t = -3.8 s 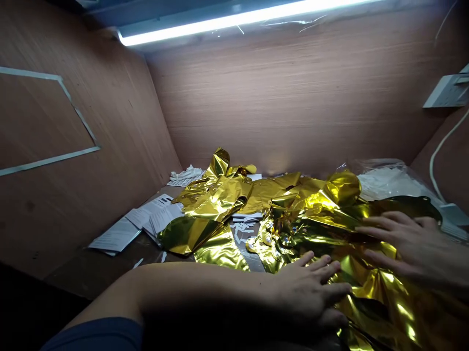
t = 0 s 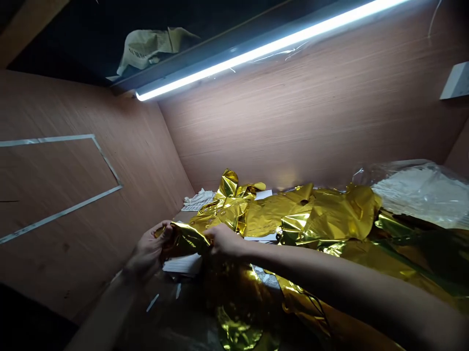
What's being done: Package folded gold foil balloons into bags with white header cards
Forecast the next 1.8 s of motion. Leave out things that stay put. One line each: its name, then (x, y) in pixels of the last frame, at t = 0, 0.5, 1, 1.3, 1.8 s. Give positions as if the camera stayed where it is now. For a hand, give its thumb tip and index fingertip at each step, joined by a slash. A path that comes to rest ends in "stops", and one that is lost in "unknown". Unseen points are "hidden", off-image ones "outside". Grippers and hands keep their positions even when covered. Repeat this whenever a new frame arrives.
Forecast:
long-limbed gold foil balloon: (224, 273) (222, 271) (245, 280) (250, 244) (245, 241)
right hand: (206, 253)/(204, 248) (191, 257)/(182, 237) (248, 263)/(243, 255) (248, 210)/(256, 207) (262, 209)/(265, 208)

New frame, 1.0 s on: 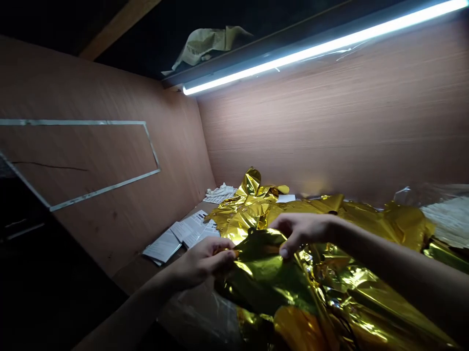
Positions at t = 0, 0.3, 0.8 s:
long-limbed gold foil balloon: (267, 278) (267, 243) (259, 239)
left hand: (238, 254)/(231, 265) (251, 213)/(241, 221) unknown
right hand: (282, 261)/(273, 253) (280, 209)/(285, 208) (285, 212)/(289, 210)

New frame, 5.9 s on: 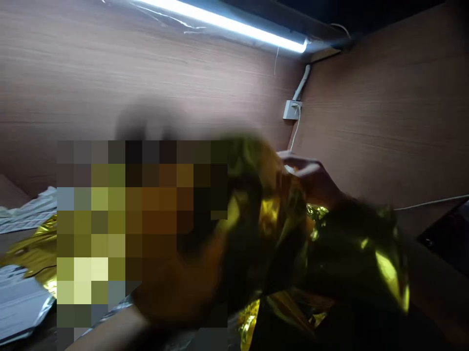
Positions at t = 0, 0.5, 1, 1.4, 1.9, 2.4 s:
long-limbed gold foil balloon: hidden (287, 256) (265, 255) (256, 244) (268, 244) (274, 246)

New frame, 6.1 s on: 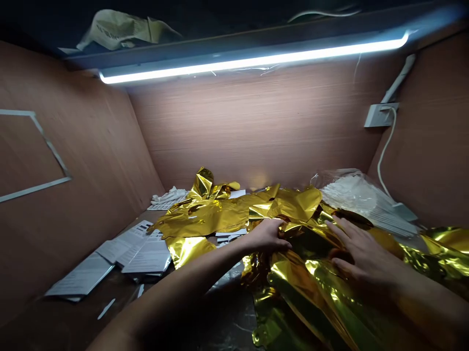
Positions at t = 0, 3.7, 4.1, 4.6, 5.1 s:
gold foil balloon with printed jewels: (308, 283) (315, 264) (318, 277) (326, 285) (325, 272)
left hand: (293, 248)/(289, 228) (271, 229)/(267, 236) (267, 232)/(265, 228) (271, 228)/(265, 206) (292, 215)/(303, 208)
right hand: (338, 254)/(329, 224) (347, 183)/(340, 188) (336, 291)/(314, 260) (323, 265)/(313, 240) (315, 267)/(307, 243)

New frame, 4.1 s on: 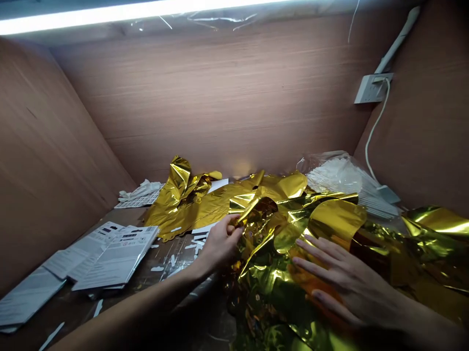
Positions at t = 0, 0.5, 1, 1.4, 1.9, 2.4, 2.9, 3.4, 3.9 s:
gold foil balloon with printed jewels: (300, 273) (308, 277) (308, 266) (312, 266) (297, 261) (288, 259) (289, 256) (292, 259) (285, 254)
flat gold foil balloon: (224, 203) (224, 203) (224, 203) (224, 203) (224, 203) (239, 197) (252, 191) (250, 195) (238, 193)
left hand: (246, 230)/(245, 224) (250, 226)/(243, 201) (275, 208)/(286, 200) (277, 211)/(279, 213) (269, 190)/(271, 190) unknown
right hand: (318, 290)/(297, 258) (306, 259)/(297, 232) (298, 262)/(290, 236) (299, 264)/(289, 240) (298, 266)/(288, 243) (297, 264)/(286, 242) (301, 253)/(288, 233) (286, 240)/(267, 220) (256, 208)/(259, 213)

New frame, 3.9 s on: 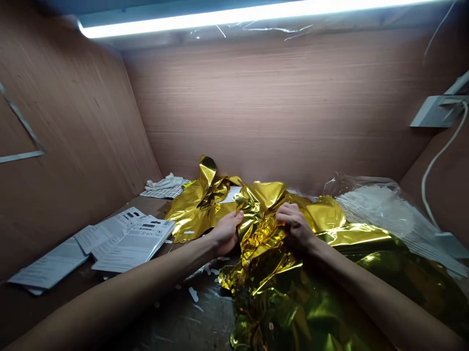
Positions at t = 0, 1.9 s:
flat gold foil balloon: (264, 205) (263, 215)
left hand: (245, 214)/(250, 213) (300, 277)/(296, 264)
right hand: (278, 224)/(281, 230) (269, 210)/(278, 209)

